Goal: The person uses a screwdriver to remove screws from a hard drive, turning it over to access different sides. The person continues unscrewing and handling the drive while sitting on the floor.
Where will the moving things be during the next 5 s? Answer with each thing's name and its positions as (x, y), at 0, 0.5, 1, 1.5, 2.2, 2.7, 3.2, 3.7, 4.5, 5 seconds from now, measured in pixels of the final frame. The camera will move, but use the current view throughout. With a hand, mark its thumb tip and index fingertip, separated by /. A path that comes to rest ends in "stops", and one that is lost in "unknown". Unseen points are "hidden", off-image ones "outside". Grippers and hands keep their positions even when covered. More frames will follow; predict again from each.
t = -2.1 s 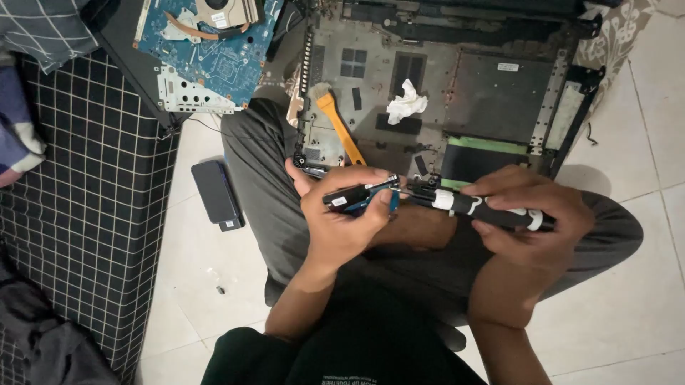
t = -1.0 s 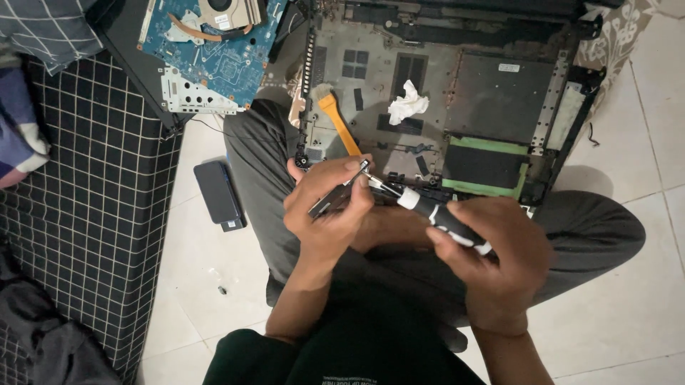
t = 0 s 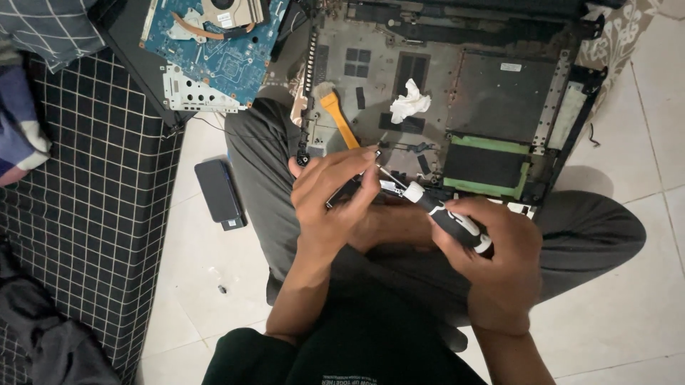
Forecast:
blue and black hard drive: (350, 185) (350, 177) (354, 179) (352, 173) (342, 175) (336, 168) (334, 171) (336, 167) (350, 169) (356, 157)
black and white screwdriver: (437, 210) (433, 203) (436, 200) (435, 197) (426, 188) (415, 185) (412, 189) (411, 189) (428, 186) (428, 180)
left hand: (374, 163)/(369, 160) (375, 160)/(370, 151) (377, 160)/(379, 152) (372, 161)/(372, 152) (369, 156)/(373, 147) (364, 150)/(362, 139) (366, 149)/(362, 140) (361, 149)/(359, 136) (370, 154)/(370, 144) (367, 163)/(381, 125)
right hand: (436, 221)/(449, 204) (432, 224)/(451, 196) (430, 218)/(448, 192) (436, 220)/(463, 191) (432, 194)/(434, 177) (409, 202)/(433, 175) (404, 204)/(439, 179) (402, 210)/(435, 190) (429, 187)/(439, 180) (422, 183)/(433, 170)

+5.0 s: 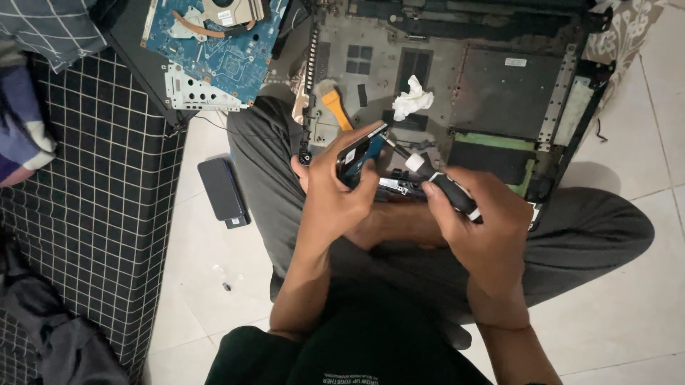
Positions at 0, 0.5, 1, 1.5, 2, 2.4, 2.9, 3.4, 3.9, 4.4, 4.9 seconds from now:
blue and black hard drive: (360, 155) (365, 160) (361, 162) (346, 171) (353, 186) (351, 189) (341, 182) (342, 178) (340, 178) (360, 178) (324, 155)
black and white screwdriver: (433, 178) (442, 182) (440, 181) (447, 192) (440, 185) (434, 186) (427, 203) (423, 201) (422, 205) (432, 208) (498, 179)
left hand: (371, 161)/(385, 122) (379, 159)/(393, 128) (374, 160)/(386, 125) (363, 161)/(360, 122) (370, 181)/(370, 143) (356, 179)/(359, 147) (356, 159)/(357, 141) (364, 166)/(365, 144) (367, 163)/(366, 143) (376, 164)/(379, 146) (351, 144)/(347, 124)
right hand: (427, 181)/(439, 168) (433, 186)/(441, 172) (432, 182)/(442, 178) (442, 203)/(449, 189) (438, 199)/(444, 177) (433, 201)/(440, 178) (432, 210)/(430, 189) (422, 214)/(423, 191) (416, 213)/(420, 195) (424, 209)/(434, 194) (491, 200)/(525, 179)

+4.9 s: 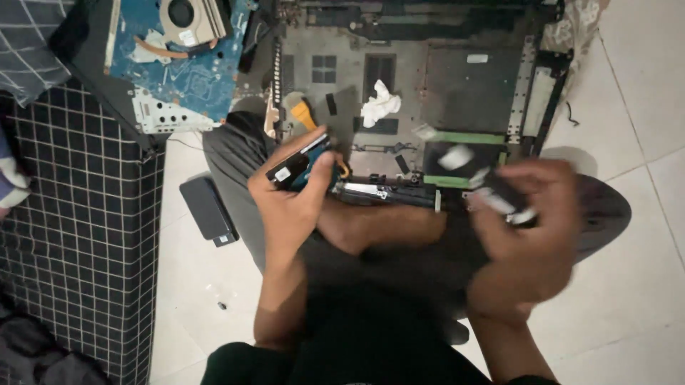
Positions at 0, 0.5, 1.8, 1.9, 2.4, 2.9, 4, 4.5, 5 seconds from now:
blue and black hard drive: (303, 166) (301, 183) (320, 176) (322, 175) (359, 184) (361, 184) (358, 179) stops
black and white screwdriver: (478, 176) (624, 156) (519, 98) (522, 100) (510, 186) (449, 193) (436, 231) (429, 227) (429, 225)
left hand: (328, 153)/(323, 132) (306, 163)/(307, 154) (327, 162)/(323, 145) (325, 160)/(326, 136) (353, 192)/(342, 162) (346, 197)/(338, 144) (350, 210)/(337, 135) (351, 210)/(335, 132) (355, 214)/(338, 133)
right hand: (474, 198)/(505, 174) (669, 149)/(651, 146) (524, 102)/(532, 90) (529, 105)/(540, 93) (520, 192)/(537, 177) (461, 207)/(465, 177) (445, 248)/(451, 222) (435, 242)/(438, 217) (434, 241)/(435, 217)

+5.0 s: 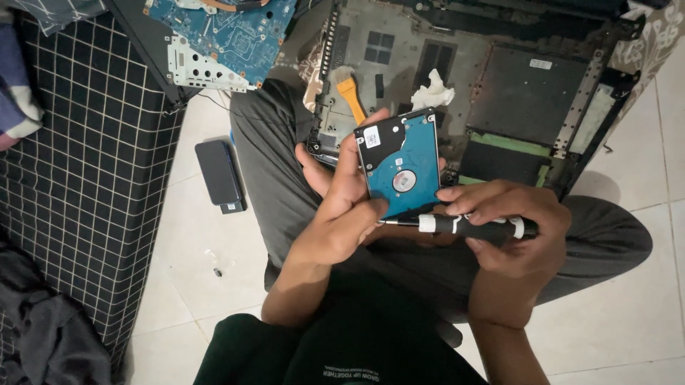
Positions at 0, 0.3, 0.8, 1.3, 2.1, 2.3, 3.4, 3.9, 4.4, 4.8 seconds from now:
blue and black hard drive: (399, 165) (401, 168) (404, 176) (405, 182) (404, 184) (405, 184) (395, 178) (389, 174) (386, 174) (379, 169)
black and white screwdriver: (459, 225) (460, 228) (465, 237) (467, 244) (471, 249) (471, 257) (472, 276) (475, 280) (468, 279) (459, 281)
left hand: (388, 202)/(385, 116) (384, 217)/(385, 118) (389, 231)/(384, 125) (395, 244)/(387, 131) (391, 240)/(388, 136) (398, 244)/(390, 136) (383, 233)/(362, 137) (375, 234)/(355, 140) (380, 233)/(342, 135) (370, 230)/(372, 162)
right hand: (461, 241)/(468, 217) (464, 243)/(471, 219) (473, 258)/(479, 233) (470, 262)/(479, 235) (475, 259)/(488, 238) (497, 307)/(488, 251) (466, 304)/(484, 271) (468, 297)/(492, 272) (463, 314)/(482, 276) (473, 316)/(475, 282)

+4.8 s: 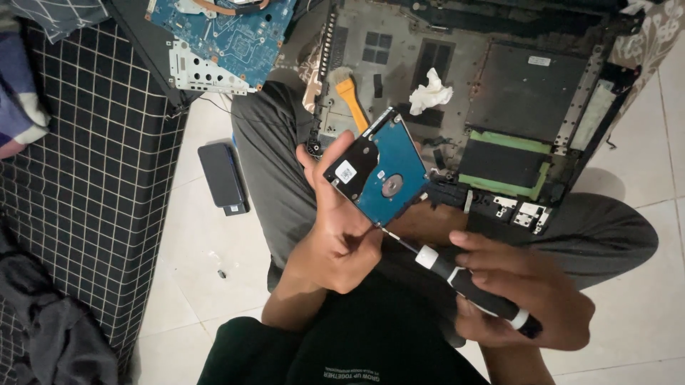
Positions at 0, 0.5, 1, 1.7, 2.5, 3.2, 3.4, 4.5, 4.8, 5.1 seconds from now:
blue and black hard drive: (378, 168) (384, 161) (361, 155) (326, 171) (320, 176) (315, 181) (314, 180) (300, 178) (307, 174) (311, 175)
black and white screwdriver: (460, 279) (456, 275) (443, 253) (431, 223) (423, 214) (418, 207) (418, 199) (407, 202) stops
left hand: (370, 229)/(370, 161) (372, 229)/(347, 142) (369, 170)/(313, 126) (358, 182)/(314, 157) (343, 197)/(303, 170) (341, 192)/(305, 177) (343, 186)/(302, 177) (331, 185)/(286, 170) (331, 181)/(295, 160) (338, 172)/(302, 164)
right hand: (474, 315)/(476, 279) (450, 302)/(474, 272) (435, 266)/(455, 245) (433, 232)/(433, 216) (409, 239)/(441, 205) (419, 227)/(441, 204) (415, 222)/(440, 187) (410, 219)/(427, 198) (406, 225)/(421, 200) (412, 226)/(423, 205)

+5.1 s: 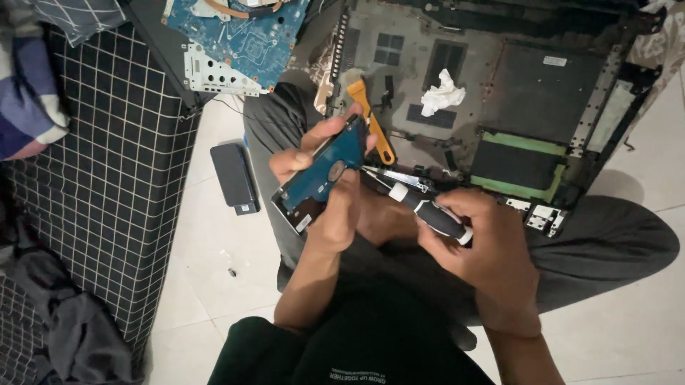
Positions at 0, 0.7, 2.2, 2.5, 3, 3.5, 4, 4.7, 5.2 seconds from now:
blue and black hard drive: (321, 174) (330, 180) (320, 170) (337, 173) (332, 173) (325, 176) (338, 173) (371, 194) (382, 180)
black and white screwdriver: (415, 203) (418, 207) (399, 201) (410, 204) (407, 201) (408, 201) (517, 139) (444, 157) (454, 142)
left hand: (348, 172)/(312, 164) (345, 190)/(323, 173) (341, 164)/(308, 155) (355, 172)/(326, 165) (352, 171)/(321, 166) (348, 173)/(313, 168) (371, 179)/(339, 131) (413, 209)/(392, 159) (390, 188)/(367, 137)
right hand: (422, 226)/(432, 205) (413, 226)/(433, 202) (387, 212)/(394, 185) (400, 213)/(403, 191) (398, 210)/(400, 188) (402, 207)/(402, 188) (497, 185)/(484, 170) (428, 199)/(431, 195) (441, 180)/(442, 189)

